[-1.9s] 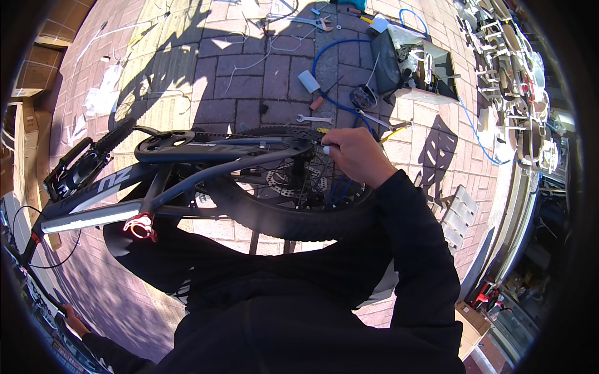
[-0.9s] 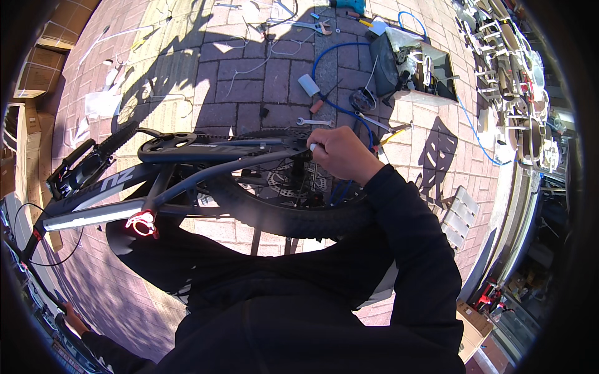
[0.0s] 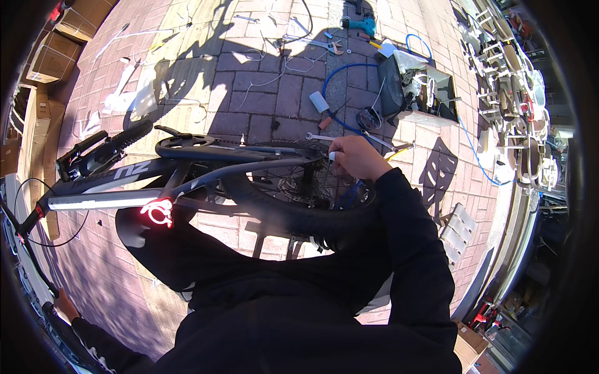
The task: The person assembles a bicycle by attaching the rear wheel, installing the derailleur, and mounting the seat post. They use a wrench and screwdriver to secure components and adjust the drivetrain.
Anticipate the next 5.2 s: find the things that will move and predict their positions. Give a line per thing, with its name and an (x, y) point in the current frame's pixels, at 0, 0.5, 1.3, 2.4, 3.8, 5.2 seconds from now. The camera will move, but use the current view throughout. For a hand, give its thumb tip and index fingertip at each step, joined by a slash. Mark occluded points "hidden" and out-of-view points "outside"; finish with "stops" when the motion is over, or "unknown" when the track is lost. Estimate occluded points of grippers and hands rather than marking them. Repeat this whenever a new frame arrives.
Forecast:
grey and black bicycle: (170, 187) (164, 179) (209, 138) (211, 150) (208, 150) (201, 148)
thin metal hex key: (349, 152) (372, 149) hidden hidden hidden hidden
left hand: (60, 286)/(60, 294) (184, 181)/(163, 153) (309, 174)/(317, 136) (321, 166)/(320, 142) stops
right hand: (336, 155)/(333, 156) (363, 117)/(363, 119) (337, 121)/(344, 119) (336, 138)/(335, 137) (337, 140)/(336, 138) (331, 143)/(332, 139)

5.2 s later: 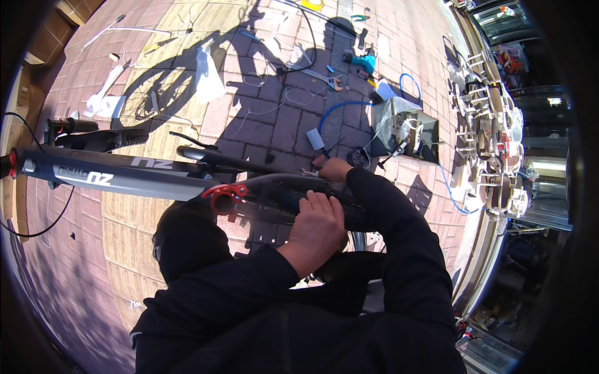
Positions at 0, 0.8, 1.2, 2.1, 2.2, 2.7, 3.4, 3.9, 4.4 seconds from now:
grey and black bicycle: (208, 189) (206, 188) (204, 185) (207, 183) (207, 183) (200, 166) (195, 163) (197, 164) (204, 163)
round black perforated plastic disc: hidden (312, 134) (297, 139) (298, 129) stops
left hand: (329, 219)/(330, 198) (328, 219)/(328, 199) (321, 218)/(320, 206) (315, 208)/(322, 192) (318, 222)/(321, 215) (314, 221)/(312, 217) (311, 219)/(305, 217) (288, 220)/(288, 215) (190, 171)/(190, 168)
right hand: (323, 181)/(323, 176) (330, 152)/(335, 156) (343, 138)/(346, 141) (312, 226)/(309, 226) (324, 219)/(323, 218) (334, 213)/(334, 211) (327, 221)/(330, 214) (309, 224)/(313, 211) (296, 215)/(298, 210)

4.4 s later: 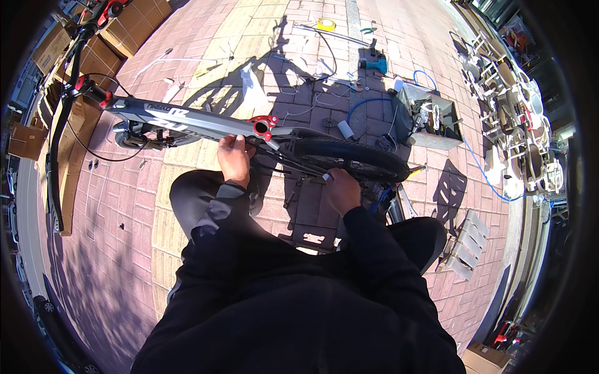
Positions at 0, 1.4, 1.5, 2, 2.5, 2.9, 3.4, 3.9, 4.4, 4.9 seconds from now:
left hand: (240, 135)/(240, 135) (135, 79)/(134, 85) (134, 80)/(133, 86) (131, 82)/(127, 84) (241, 141)/(247, 145) (244, 142)/(250, 147) (248, 140)/(256, 145) (334, 179)/(332, 178) (340, 185)/(334, 185) (339, 176)/(339, 171)
right hand: (328, 177)/(330, 175) (291, 168)/(293, 160) (275, 164)/(278, 157) (268, 158)/(269, 157) (266, 157)/(269, 155) (375, 147)/(382, 149) (382, 144)/(385, 156) stops

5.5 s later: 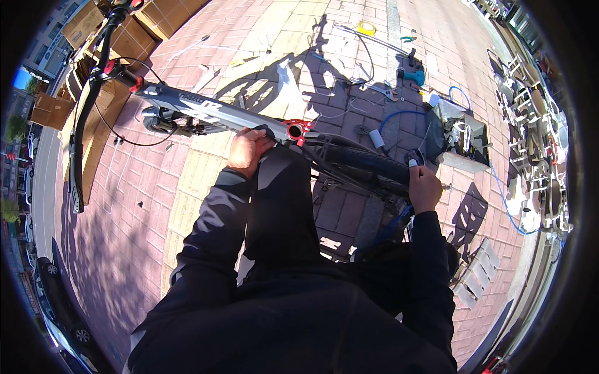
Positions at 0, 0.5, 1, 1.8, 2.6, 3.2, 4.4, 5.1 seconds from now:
grey and black bicycle: (283, 132) (284, 132) (284, 130) (280, 131) (273, 131) (283, 134) (284, 136) (251, 156)
left hand: (258, 129)/(261, 128) (258, 123)/(277, 128) (257, 122)/(275, 138) (282, 143)/(275, 152) (364, 193)/(357, 193) (373, 188)/(370, 183) (175, 84)/(166, 93) (144, 109)/(137, 114)
right hand: (415, 165)/(416, 172) (415, 163)/(416, 171) (416, 163)/(416, 170) (412, 161)/(413, 169) (410, 165)/(410, 172) (414, 165)/(415, 170) (283, 173)/(290, 155) (255, 177)/(260, 179)

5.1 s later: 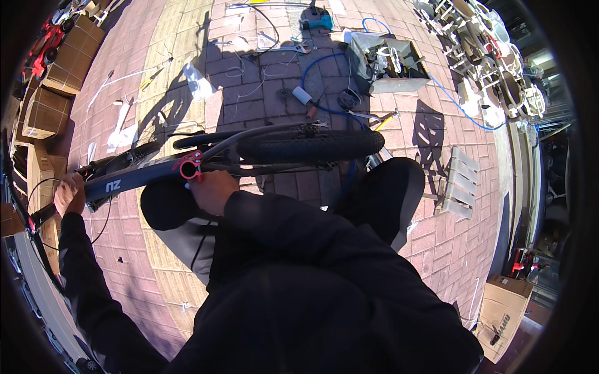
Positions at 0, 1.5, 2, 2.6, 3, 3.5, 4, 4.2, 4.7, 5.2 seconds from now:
grey and black bicycle: (183, 168) (188, 167) (189, 167) (184, 168) (183, 171) (182, 166) (177, 163) stops
thin metal hex key: hidden hidden (271, 196) (267, 184) hidden hidden hidden hidden hidden hidden
right hand: (192, 188)/(199, 187) (205, 201)/(201, 188) (224, 204)/(217, 192) (219, 191)/(221, 188) (258, 206)/(259, 197) (293, 171)/(297, 159) (294, 177)/(297, 159) (294, 179)/(295, 159) (292, 173)/(289, 163) (293, 175)/(291, 168)

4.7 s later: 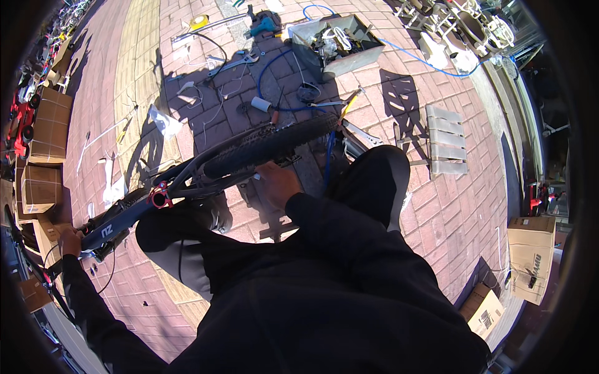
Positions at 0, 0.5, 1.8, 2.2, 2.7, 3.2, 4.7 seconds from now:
grey and black bicycle: (154, 199) (155, 201) (166, 173) (162, 183) (165, 198) (165, 195) (158, 206)
left hand: (79, 233)/(75, 235) (78, 233)/(75, 236) (86, 199)/(85, 204) (87, 210)/(86, 214) (66, 297)/(51, 305) (80, 320)/(91, 337) (97, 340)/(99, 340)
right hand: (264, 181)/(258, 173) (265, 184)/(261, 177) (198, 181)/(201, 177) (288, 106)/(304, 108) (227, 248)/(233, 237) (245, 237)/(253, 229) (328, 138)/(328, 128)

